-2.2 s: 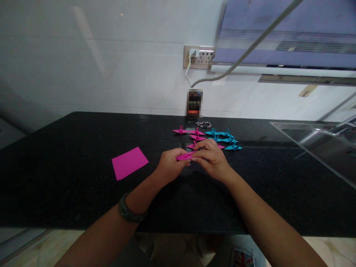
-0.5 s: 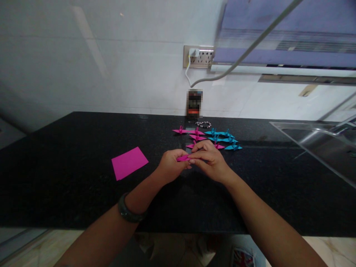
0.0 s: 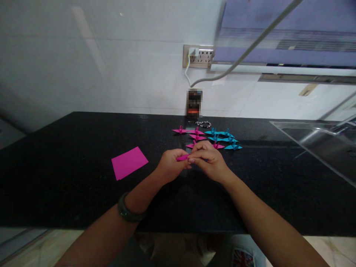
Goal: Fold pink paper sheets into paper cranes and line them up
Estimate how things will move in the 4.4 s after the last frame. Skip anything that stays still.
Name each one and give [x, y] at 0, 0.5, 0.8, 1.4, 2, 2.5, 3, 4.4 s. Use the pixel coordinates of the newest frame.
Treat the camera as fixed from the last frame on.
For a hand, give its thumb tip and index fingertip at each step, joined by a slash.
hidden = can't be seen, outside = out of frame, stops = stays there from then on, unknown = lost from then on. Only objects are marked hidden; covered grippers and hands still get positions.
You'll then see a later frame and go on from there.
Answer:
partly folded pink paper crane: [183, 158] [185, 157] [189, 158] [190, 157] [192, 156] [191, 149] [191, 153] [186, 154]
left hand: [193, 161]/[191, 161] [194, 161]/[192, 161] [193, 157]/[194, 159] [191, 155]/[192, 159] [192, 156]/[193, 158] [187, 151]/[190, 150] [189, 156]/[190, 154] [186, 151]/[186, 152]
right hand: [192, 160]/[189, 159] [195, 157]/[193, 158] [196, 156]/[193, 158] [195, 154]/[194, 156] [193, 157]/[195, 158] [193, 155]/[193, 153] [194, 153]/[193, 154] [190, 156]/[189, 161]

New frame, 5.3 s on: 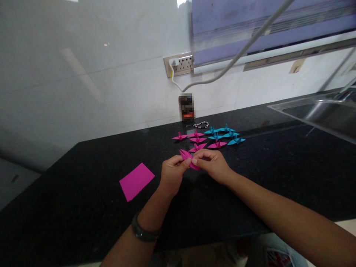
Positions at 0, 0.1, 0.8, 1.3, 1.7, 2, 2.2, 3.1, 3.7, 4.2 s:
left hand: [191, 161]/[192, 160] [191, 160]/[192, 161] [190, 158]/[190, 162] [188, 160]/[189, 157] [188, 165]/[191, 155] [190, 163]/[192, 156] [192, 162]/[192, 157] [191, 160]/[184, 154] [192, 159]/[191, 162] [191, 159]/[191, 161]
right hand: [194, 161]/[195, 164] [194, 161]/[194, 164] [192, 161]/[196, 169] [193, 164]/[188, 162] [195, 163]/[190, 158] [195, 166]/[190, 159] [194, 163]/[191, 158] [192, 160]/[195, 154] [193, 162]/[196, 162] [193, 162]/[196, 166]

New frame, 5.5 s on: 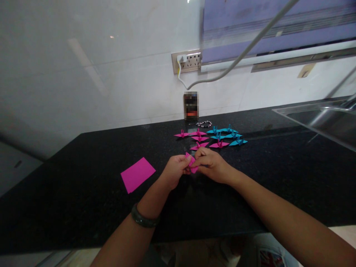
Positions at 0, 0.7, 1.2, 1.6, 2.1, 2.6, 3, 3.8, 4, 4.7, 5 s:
partly folded pink paper crane: [192, 162] [192, 159] [192, 161] [193, 160] [190, 156] [189, 156] [192, 158] [193, 154] stops
left hand: [193, 156]/[195, 165] [193, 155]/[195, 163] [193, 158]/[190, 160] [196, 158]/[192, 160] [191, 154]/[190, 155] [188, 153]/[189, 157] [192, 156]/[190, 156] [193, 160]/[195, 159] [190, 160]/[196, 158] [192, 159]/[193, 157] [194, 159]/[191, 153]
right hand: [195, 168]/[191, 169] [192, 164]/[196, 159] [191, 168]/[195, 171] [192, 166]/[201, 172] [194, 159]/[197, 168] [194, 160]/[193, 165] [195, 160]/[196, 164] [198, 158]/[196, 160] [199, 157]/[193, 150] [199, 156]/[194, 156] [196, 157]/[192, 154]

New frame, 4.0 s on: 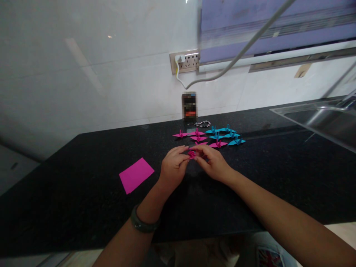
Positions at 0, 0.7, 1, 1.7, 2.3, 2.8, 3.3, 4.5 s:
partly folded pink paper crane: [192, 154] [192, 153] [192, 152] [191, 158] [191, 159] [188, 163] [189, 163] [192, 155]
left hand: [189, 160]/[194, 158] [191, 160]/[192, 157] [192, 159]/[190, 153] [193, 158]/[192, 157] [193, 159]/[194, 158] [194, 160]/[190, 166] [189, 155]/[191, 161] [192, 158]/[191, 155]
right hand: [197, 157]/[191, 150] [197, 156]/[192, 156] [195, 157]/[191, 154] [193, 159]/[196, 162] [192, 162]/[197, 167] [190, 168]/[195, 172] [189, 171]/[195, 173] [194, 156]/[192, 161]

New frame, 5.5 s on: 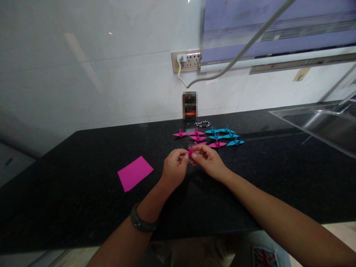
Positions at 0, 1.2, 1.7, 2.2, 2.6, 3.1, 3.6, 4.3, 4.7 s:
right hand: [193, 156]/[192, 151] [195, 155]/[193, 150] [194, 157]/[192, 157] [192, 157]/[192, 153] [194, 157]/[196, 150] [198, 149]/[195, 156] [193, 155]/[196, 148] stops

